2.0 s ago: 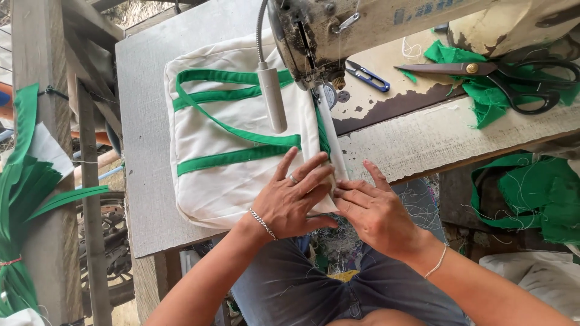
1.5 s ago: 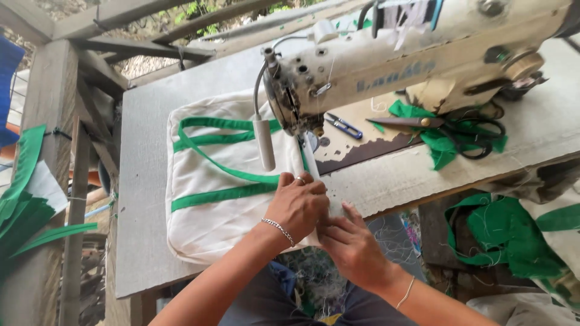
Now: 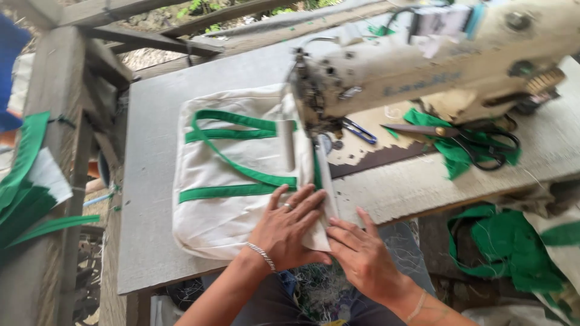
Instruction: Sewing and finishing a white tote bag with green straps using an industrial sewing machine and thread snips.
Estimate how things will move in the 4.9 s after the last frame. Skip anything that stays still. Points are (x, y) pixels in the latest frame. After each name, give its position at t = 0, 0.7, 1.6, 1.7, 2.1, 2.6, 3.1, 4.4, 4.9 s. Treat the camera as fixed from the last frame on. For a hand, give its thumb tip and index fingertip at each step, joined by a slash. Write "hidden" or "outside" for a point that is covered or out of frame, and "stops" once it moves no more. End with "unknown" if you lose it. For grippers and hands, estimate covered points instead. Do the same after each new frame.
white tote bag with green straps: (249, 170) (295, 164) (253, 172) (253, 174) (259, 170) (259, 169) (249, 169) (255, 175) (250, 137)
left hand: (333, 265)/(321, 211) (320, 262)/(331, 215) (325, 257)/(327, 216) (325, 257)/(327, 216) (324, 254)/(328, 213) (323, 253)/(329, 211) (331, 254)/(326, 202) (337, 262)/(337, 213) (319, 225)/(322, 178)
right hand: (329, 251)/(325, 241) (397, 245)/(380, 226) (339, 243)/(330, 234) (337, 243)/(330, 236) (340, 242)/(334, 235) (338, 243)/(333, 235) (338, 239)/(336, 235) (350, 240)/(345, 238) (332, 198)/(324, 200)

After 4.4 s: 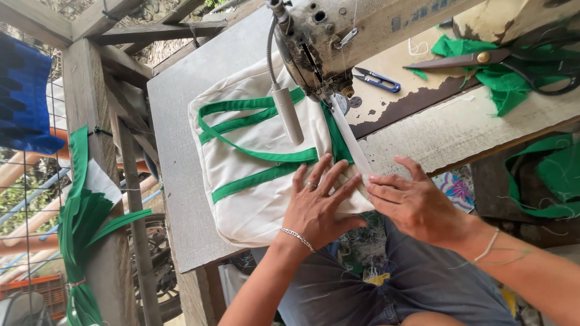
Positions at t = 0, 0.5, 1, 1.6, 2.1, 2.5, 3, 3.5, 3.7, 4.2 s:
white tote bag with green straps: (267, 154) (256, 115) (255, 111) (257, 114) (253, 113) (253, 114) (246, 95) (246, 85) (245, 89) (248, 85)
left hand: (366, 228)/(360, 178) (343, 193)/(340, 143) (330, 164)/(317, 152) (343, 174)/(340, 146) (349, 178)/(339, 135) (350, 185)/(343, 143) (335, 161)/(333, 123) (333, 155)/(326, 124) (333, 152)/(324, 126) (332, 150)/(325, 116)
right hand: (378, 204)/(372, 203) (354, 162)/(346, 166) (330, 152)/(334, 152) (339, 162)/(340, 160) (347, 161)/(344, 157) (348, 166)/(346, 162) (339, 137)/(337, 139) (341, 135)/(335, 134) (342, 134)/(334, 130) (340, 127)/(335, 123)

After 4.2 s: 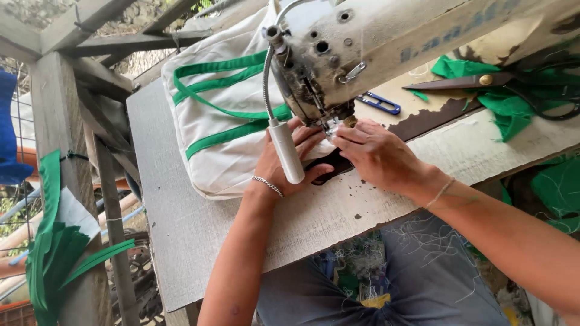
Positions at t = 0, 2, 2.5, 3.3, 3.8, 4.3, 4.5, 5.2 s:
white tote bag with green straps: (240, 107) (238, 104) (240, 104) (205, 137) (183, 216) (185, 215) (185, 215) (203, 196)
left hand: (331, 174)/(323, 138) (333, 171)/(325, 136) (332, 170)/(324, 138) (299, 194)/(294, 161) (263, 260)/(261, 254) (286, 255)/(285, 225) (287, 264)/(277, 237) (298, 240)/(294, 224)
right hand: (338, 149)/(333, 144) (574, 97)/outside unknown

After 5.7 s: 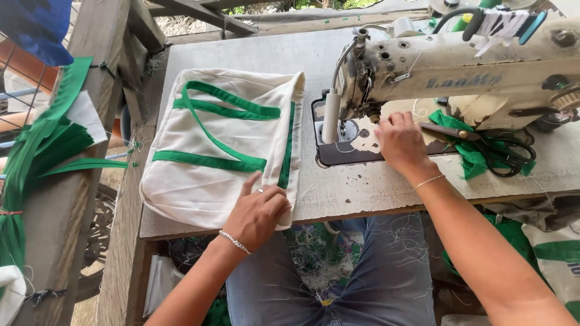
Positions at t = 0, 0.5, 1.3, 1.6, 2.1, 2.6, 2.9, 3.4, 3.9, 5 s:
white tote bag with green straps: (227, 145) (228, 153) (225, 155) (234, 155) (242, 154) (248, 155) (245, 155) (227, 165) (234, 156) (231, 155)
blue thread snips: (364, 158) (333, 194) (310, 209) (357, 219) (305, 222) (311, 205) (317, 224) (323, 224) (293, 206) (306, 216)
left hand: (290, 206)/(283, 208) (268, 225)/(269, 225) (289, 243)/(283, 247) (306, 261)/(302, 258) (252, 217)/(255, 209) (257, 210)/(258, 206) (258, 211)/(260, 208) (271, 229)/(278, 222) (260, 201)/(255, 196) (277, 224)/(249, 199)
right hand: (377, 133)/(383, 123) (338, 196)/(328, 186) (308, 219)/(308, 210) (337, 227)/(348, 217) (287, 228)/(286, 234) (294, 204)/(289, 207) (305, 222)/(303, 235) (292, 222)/(296, 243) (273, 218)/(280, 208) (301, 225)/(305, 213)

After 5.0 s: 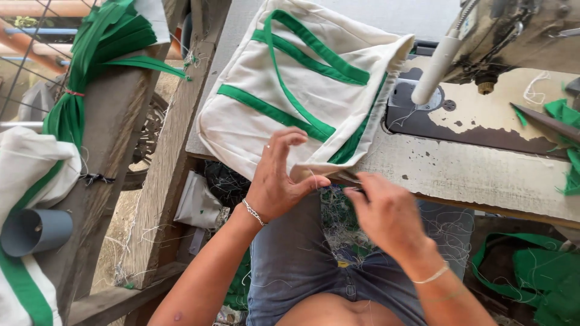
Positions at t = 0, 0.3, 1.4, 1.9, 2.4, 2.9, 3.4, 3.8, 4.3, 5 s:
white tote bag with green straps: (299, 91) (301, 93) (275, 119) (288, 126) (287, 126) (289, 133) (304, 287) (321, 218) (321, 217) (325, 207)
blue thread snips: (353, 181) (463, 145) (487, 134) stops
left hand: (329, 181)/(306, 146) (335, 209)/(332, 193) (208, 203)/(193, 195) (219, 215)/(218, 188) (196, 207)/(183, 190) (179, 211)/(171, 183) (6, 212)/(0, 195) (224, 126)/(231, 125) (347, 179)/(343, 138) (315, 157)/(313, 127)
right hand: (348, 189)/(357, 178) (444, 149)/(477, 132) (393, 139)/(383, 129) (411, 153)/(388, 138) (418, 157)/(408, 127) (430, 170)/(412, 141) outside (451, 145)/(448, 143) (365, 186)/(383, 144) (408, 161)/(414, 145)

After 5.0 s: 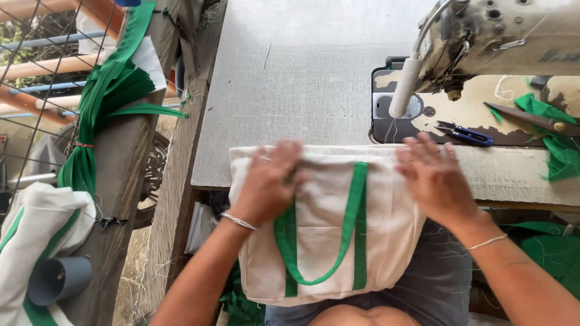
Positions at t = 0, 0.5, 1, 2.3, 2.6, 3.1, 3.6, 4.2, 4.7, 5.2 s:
white tote bag with green straps: (324, 223) (325, 230) (331, 236) (335, 252) (333, 232) (332, 229) (332, 231) (332, 228) (314, 214) (231, 56)
left hand: (309, 177)/(303, 150) (262, 161)/(234, 171) (288, 172)/(290, 154) (335, 203)/(319, 206) (291, 154)/(268, 158) (271, 142)/(259, 152) (332, 199)/(332, 162) (264, 161)/(248, 166) (176, 168)/(154, 144) (28, 134)/(1, 108)
right hand: (395, 170)/(399, 153) (404, 172)/(435, 169) (413, 180)/(408, 166) (421, 215)/(430, 220) (418, 161)/(416, 154) (408, 164)/(422, 159) (346, 220)/(347, 172) (426, 168)/(447, 172) (476, 167)/(484, 141) (480, 36)/(482, 32)

